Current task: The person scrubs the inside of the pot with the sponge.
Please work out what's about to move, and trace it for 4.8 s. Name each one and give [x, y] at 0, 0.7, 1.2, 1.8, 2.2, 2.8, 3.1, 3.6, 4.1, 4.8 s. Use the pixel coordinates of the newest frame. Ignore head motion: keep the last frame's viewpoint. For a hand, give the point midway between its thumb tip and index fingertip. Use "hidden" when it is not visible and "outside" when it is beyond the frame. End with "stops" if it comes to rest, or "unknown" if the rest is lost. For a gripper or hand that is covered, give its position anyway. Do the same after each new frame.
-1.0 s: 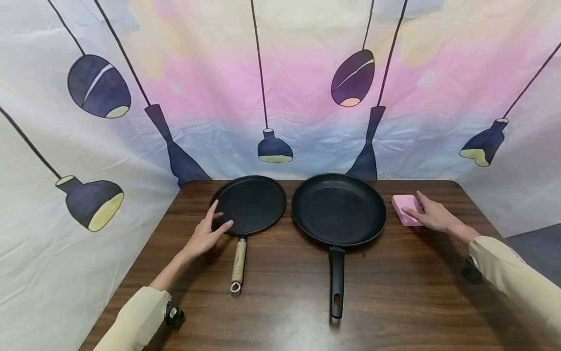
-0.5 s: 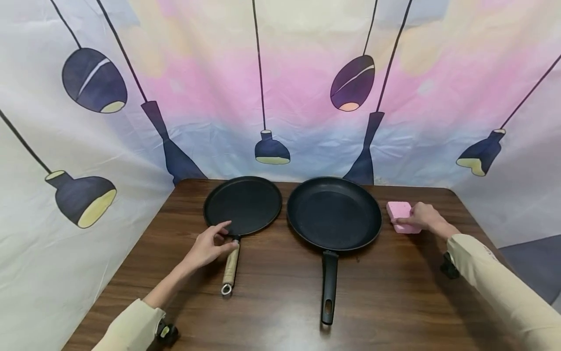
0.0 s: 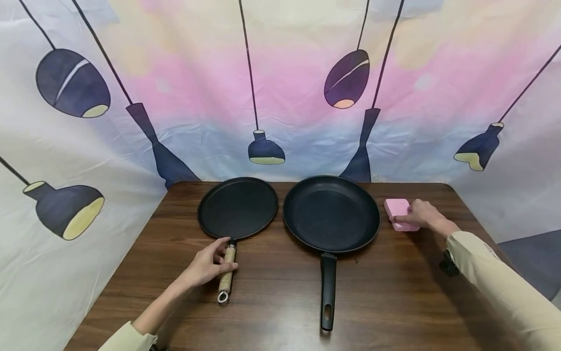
pink sponge: [401, 214] [371, 183] [286, 193] [255, 216] [248, 222] [248, 223] [249, 223] [233, 225] [219, 221] [212, 207]
right hand: [398, 221] [367, 189] [283, 194] [254, 218] [247, 224] [248, 224] [248, 224] [231, 228] [215, 226] [208, 208]

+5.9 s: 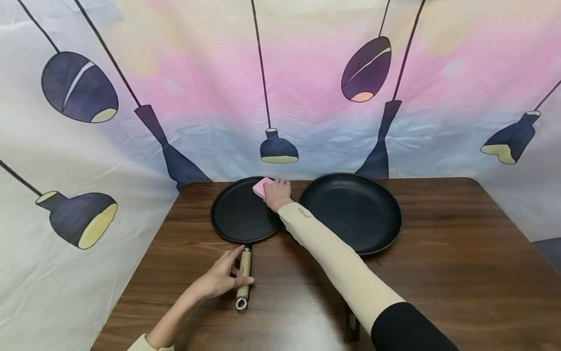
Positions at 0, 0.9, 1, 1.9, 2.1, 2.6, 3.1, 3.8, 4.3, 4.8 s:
pink sponge: [265, 189] [247, 223] [240, 224] [242, 190] [257, 187] [265, 198] [247, 227] [232, 199] [234, 210] [235, 225]
right hand: [258, 193] [244, 228] [237, 230] [235, 194] [250, 191] [260, 201] [247, 229] [228, 203] [230, 213] [234, 229]

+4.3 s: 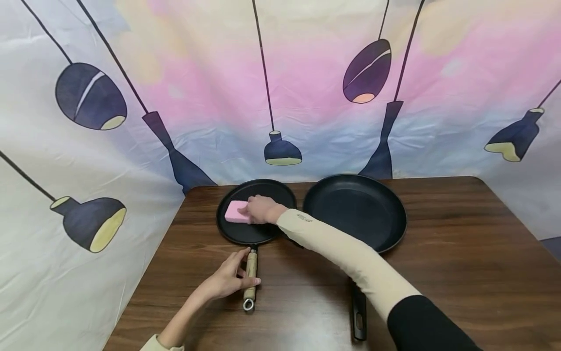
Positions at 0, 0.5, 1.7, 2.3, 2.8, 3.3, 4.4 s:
pink sponge: [239, 212] [240, 226] [255, 226] [261, 193] [263, 207] [261, 228] [262, 229]
right hand: [236, 215] [239, 230] [253, 229] [258, 198] [260, 211] [259, 227] [258, 230]

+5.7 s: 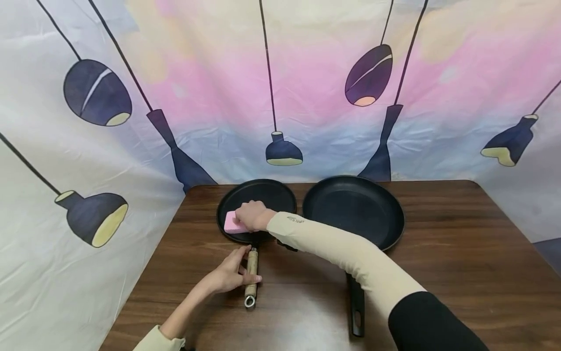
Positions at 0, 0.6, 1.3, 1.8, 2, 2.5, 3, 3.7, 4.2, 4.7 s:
pink sponge: [237, 222] [250, 192] [262, 209] [319, 189] [333, 200] [330, 214] [328, 205] [358, 192] [392, 222] [350, 235]
left hand: [248, 265] [247, 264] [247, 264] [256, 264] [287, 262] [341, 281] [359, 279] [360, 280] [358, 278] [360, 283]
right hand: [234, 226] [244, 193] [260, 212] [315, 194] [327, 202] [323, 218] [321, 209] [355, 198] [380, 225] [338, 232]

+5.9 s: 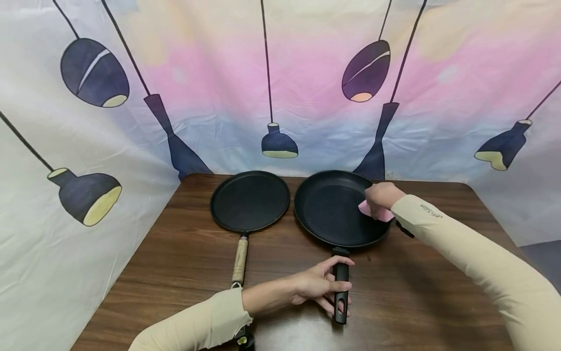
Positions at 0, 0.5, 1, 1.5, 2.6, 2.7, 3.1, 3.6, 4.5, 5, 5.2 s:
pink sponge: [375, 211] [365, 235] [329, 228] [320, 199] [333, 223] [327, 221] [319, 205] [343, 200] [341, 209] [341, 214] [338, 224]
right hand: [369, 216] [353, 240] [315, 227] [312, 202] [326, 228] [319, 224] [312, 207] [336, 200] [336, 211] [335, 217] [333, 227]

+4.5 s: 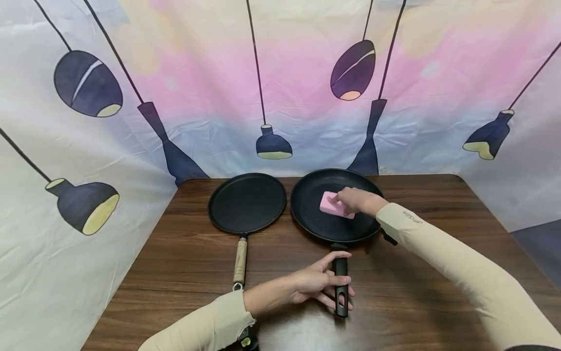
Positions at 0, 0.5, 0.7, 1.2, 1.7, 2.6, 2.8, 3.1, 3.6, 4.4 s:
pink sponge: [337, 206] [337, 211] [334, 220] [339, 199] [332, 219] [335, 205] [328, 218] [324, 216] [325, 200] [319, 218]
right hand: [332, 208] [331, 214] [329, 223] [333, 202] [327, 224] [327, 209] [322, 221] [319, 219] [319, 204] [318, 223]

